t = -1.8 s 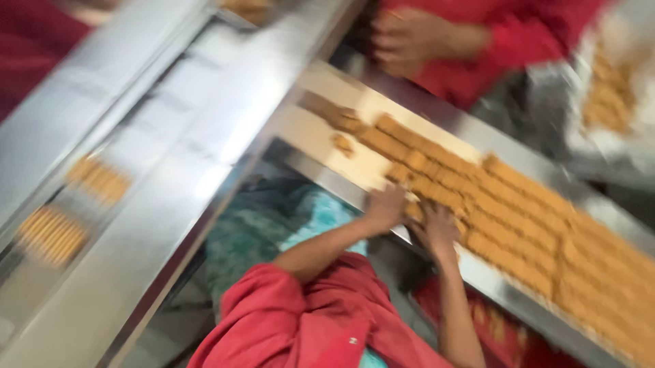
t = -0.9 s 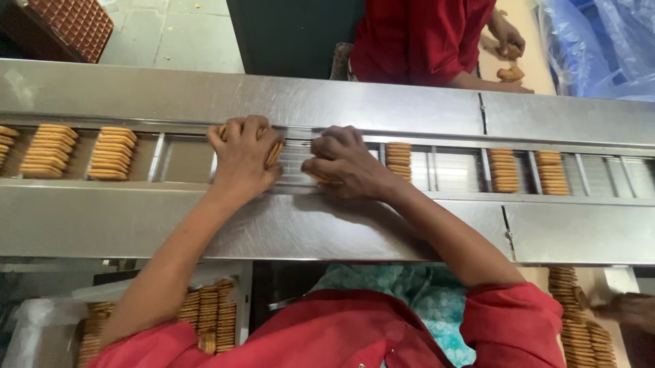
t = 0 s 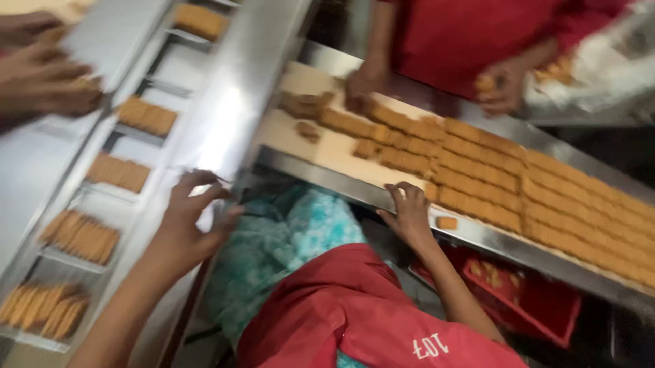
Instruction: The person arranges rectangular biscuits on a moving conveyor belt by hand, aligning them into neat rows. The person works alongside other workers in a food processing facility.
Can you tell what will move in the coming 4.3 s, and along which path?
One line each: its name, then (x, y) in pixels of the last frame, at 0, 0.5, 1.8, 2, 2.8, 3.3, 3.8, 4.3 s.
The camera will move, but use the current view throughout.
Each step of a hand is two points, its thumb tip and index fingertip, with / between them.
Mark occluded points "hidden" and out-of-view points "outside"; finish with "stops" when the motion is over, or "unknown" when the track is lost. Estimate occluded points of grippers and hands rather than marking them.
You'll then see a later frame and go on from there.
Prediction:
stack of golden biscuits: hidden hidden (335, 162) (228, 217) (46, 311) hidden hidden hidden
stack of golden biscuits: hidden hidden (359, 159) (260, 199) hidden hidden hidden hidden
left hand: (235, 214)/(227, 199) (354, 174)/(364, 145) (360, 175)/(346, 146) (250, 232)/(220, 200) (78, 307)/(70, 282) (368, 214)/(376, 193) (409, 191)/(415, 167) (414, 196)/(420, 171)
right hand: (377, 209)/(385, 183) (431, 236)/(433, 225) (355, 179)/(357, 147) (261, 216)/(236, 194) (96, 271)/(81, 269) (405, 207)/(433, 179) (436, 195)/(447, 181) (432, 203)/(457, 179)

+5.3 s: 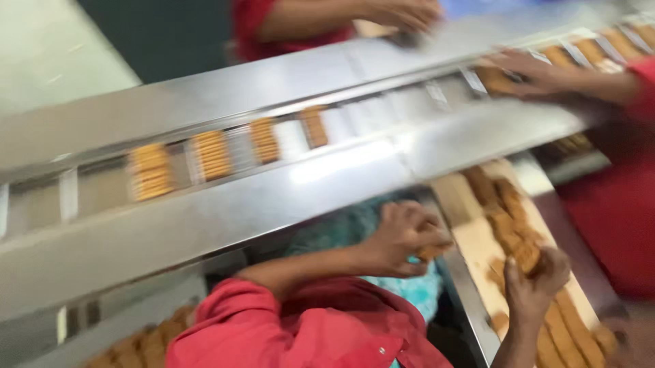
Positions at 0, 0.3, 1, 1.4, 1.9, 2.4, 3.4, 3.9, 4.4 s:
stack of golden biscuits: (430, 247) (141, 157) (202, 166) hidden hidden hidden hidden hidden hidden
stack of golden biscuits: (527, 258) (293, 124) (309, 130) hidden hidden hidden hidden hidden hidden
stack of golden biscuits: hidden hidden hidden hidden (488, 261) (481, 263) (206, 169) (147, 186) (248, 152)
stack of golden biscuits: hidden hidden hidden hidden (518, 298) (506, 297) (309, 136) (203, 171) hidden
left hand: (421, 263)/(443, 243) (169, 166)/(170, 140) (234, 152)/(238, 139) (413, 268)/(426, 257) (483, 283)/(502, 262) (476, 283)/(497, 266) (255, 190)/(248, 157) (170, 207)/(167, 177) (275, 143)/(271, 127)
right hand: (507, 265)/(536, 254) (263, 170)/(244, 147) (306, 181)/(300, 179) (462, 281)/(498, 273) (534, 305)/(555, 303) (497, 307)/(523, 295) (298, 182)/(280, 170) (193, 197)/(190, 186) (378, 217)/(374, 212)

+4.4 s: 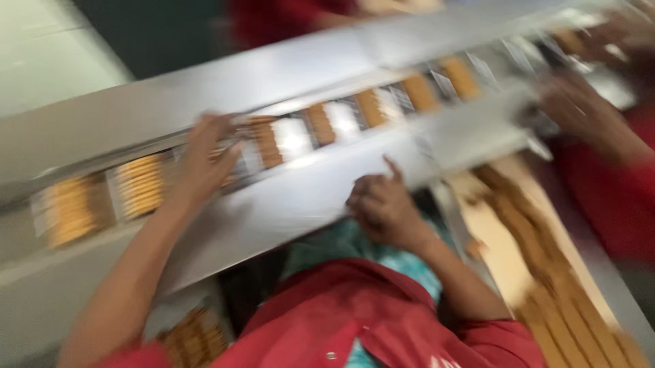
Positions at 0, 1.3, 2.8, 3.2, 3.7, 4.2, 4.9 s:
stack of golden biscuits: hidden (506, 276) (250, 182) hidden hidden hidden hidden
stack of golden biscuits: hidden (525, 307) (313, 163) hidden hidden hidden hidden
row of golden biscuits: hidden hidden hidden hidden (537, 266) (537, 266) (523, 259)
left hand: (240, 148)/(234, 131) (489, 283)/(511, 261) (277, 196)/(280, 181) (375, 144)/(395, 128) (495, 247)/(509, 221) (487, 243)/(510, 232) (483, 254)/(502, 233)
right hand: (358, 210)/(353, 207) (508, 313)/(541, 312) (306, 160)/(295, 151) (446, 244)/(448, 233) (503, 284)/(545, 291) (506, 284)/(543, 283) (498, 273)/(527, 261)

